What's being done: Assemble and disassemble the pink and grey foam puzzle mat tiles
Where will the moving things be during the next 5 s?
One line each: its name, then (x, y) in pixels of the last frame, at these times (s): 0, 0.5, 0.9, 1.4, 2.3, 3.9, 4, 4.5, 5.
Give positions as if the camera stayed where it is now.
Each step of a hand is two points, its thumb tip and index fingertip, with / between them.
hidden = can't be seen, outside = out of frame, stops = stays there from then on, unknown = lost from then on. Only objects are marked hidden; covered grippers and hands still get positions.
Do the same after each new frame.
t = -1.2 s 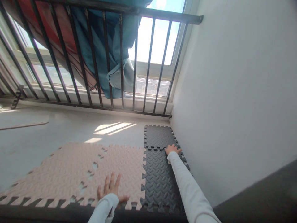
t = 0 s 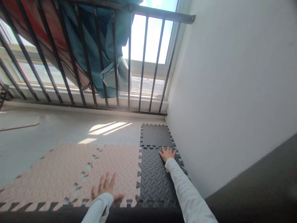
pink foam puzzle tile: (52, 172) (52, 172) (52, 172) (52, 172) (52, 172) (53, 175) (50, 174) (89, 142) (125, 132)
left hand: (121, 192)/(114, 174) (120, 192)/(114, 174) (120, 191)/(114, 174) (121, 191)/(115, 174) (121, 194)/(115, 174) (63, 204)/(67, 196) (63, 199)/(64, 197) (106, 140)/(105, 141) (137, 141)/(137, 141)
right hand: (160, 151)/(163, 147) (157, 150)/(160, 146) (154, 150)/(156, 147) (149, 152)/(151, 147) (140, 151)/(144, 147) (163, 175)/(167, 165) (163, 175)/(167, 165) (162, 177)/(166, 166) (161, 178)/(166, 167)

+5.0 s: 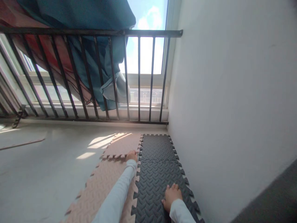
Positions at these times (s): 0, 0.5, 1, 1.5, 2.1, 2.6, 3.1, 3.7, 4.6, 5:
left hand: (136, 154)/(136, 154) (140, 161)/(139, 161) (140, 157)/(142, 158) (139, 162)/(141, 157) (134, 165)/(135, 160) (136, 166)/(136, 160) (122, 164)/(122, 159) (114, 164)/(114, 161) (121, 189)/(114, 170) (121, 190)/(114, 172)
right hand: (163, 201)/(168, 186) (163, 201)/(168, 186) (163, 202)/(168, 186) (163, 203)/(168, 187) (164, 201)/(168, 188) (164, 202)/(169, 187) (164, 201)/(168, 187) (164, 201)/(168, 188) (142, 169)/(145, 159) (133, 159)/(139, 151)

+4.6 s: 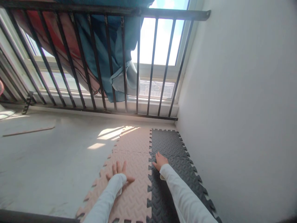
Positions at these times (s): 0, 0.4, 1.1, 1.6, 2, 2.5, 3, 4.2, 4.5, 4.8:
left hand: (132, 180)/(124, 162) (132, 181)/(123, 163) (131, 182)/(124, 164) (131, 182)/(124, 164) (130, 183)/(124, 165) (130, 185)/(123, 165) (130, 185)/(123, 165) (133, 181)/(130, 167) (132, 202)/(131, 183) (126, 217)/(124, 206)
right hand: (153, 163)/(155, 154) (143, 153)/(148, 145) (143, 145)/(148, 141) (143, 141)/(149, 136) (143, 137)/(148, 133) (143, 136)/(149, 132) (143, 133)/(149, 129) (174, 212)/(174, 188) (171, 222)/(173, 197) (171, 219)/(173, 196)

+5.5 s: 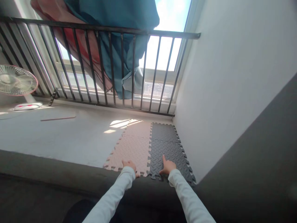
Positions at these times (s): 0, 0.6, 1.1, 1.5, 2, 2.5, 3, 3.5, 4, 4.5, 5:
left hand: (138, 177)/(133, 166) (144, 177)/(143, 169) (142, 167)/(141, 168) (138, 157)/(138, 159) (141, 168)/(141, 168) (146, 176)/(142, 172) (142, 176)/(142, 173) (141, 176)/(141, 173) stops

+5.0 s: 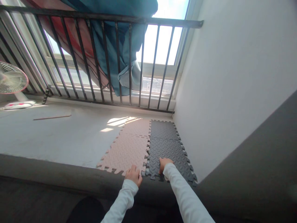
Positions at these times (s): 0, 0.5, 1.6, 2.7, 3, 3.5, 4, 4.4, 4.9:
pink foam puzzle tile: (136, 127) (136, 127) (136, 127) (136, 127) (136, 127) (136, 127) (137, 126) (137, 125) (137, 111)
pink foam puzzle tile: (126, 153) (126, 153) (114, 158) (99, 158) (95, 158) (105, 149) stops
left hand: (138, 175)/(139, 173) (138, 176)/(138, 174) (104, 186)/(105, 187) unknown

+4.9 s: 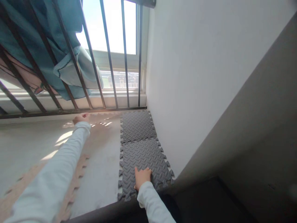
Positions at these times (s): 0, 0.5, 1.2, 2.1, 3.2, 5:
pink foam puzzle tile: (98, 116) outside (29, 206) (29, 204) (23, 209) (57, 177)
left hand: (90, 114)/(87, 115) (18, 204)/(24, 198) outside outside (66, 218)/(65, 215) unknown
right hand: (135, 185)/(136, 168) (137, 188)/(135, 166) (138, 184)/(136, 167) (138, 183)/(137, 167) (136, 187)/(136, 169) (139, 190)/(148, 167)

